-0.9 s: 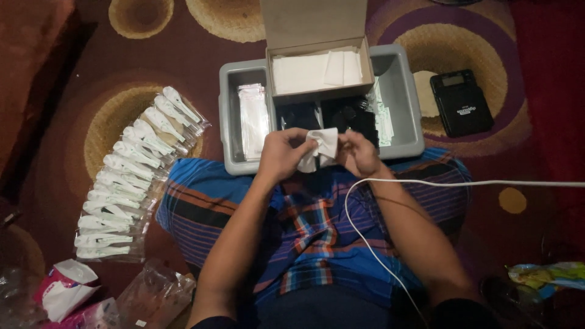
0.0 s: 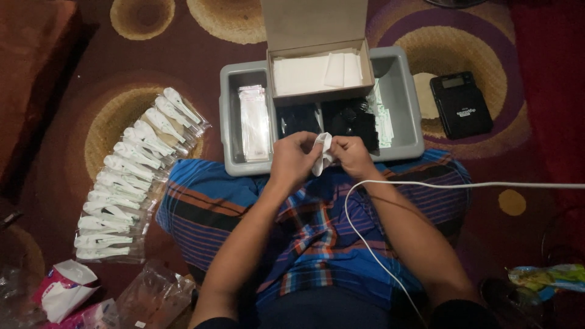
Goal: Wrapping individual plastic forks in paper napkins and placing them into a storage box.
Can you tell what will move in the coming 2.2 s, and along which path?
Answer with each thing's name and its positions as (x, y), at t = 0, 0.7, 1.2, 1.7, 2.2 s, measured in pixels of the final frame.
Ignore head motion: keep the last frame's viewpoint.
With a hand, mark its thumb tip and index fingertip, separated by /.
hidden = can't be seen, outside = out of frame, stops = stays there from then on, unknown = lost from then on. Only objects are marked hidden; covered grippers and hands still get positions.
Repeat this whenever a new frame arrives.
right hand: (326, 142)/(330, 155) (326, 142)/(330, 152) (323, 149)/(323, 154) stops

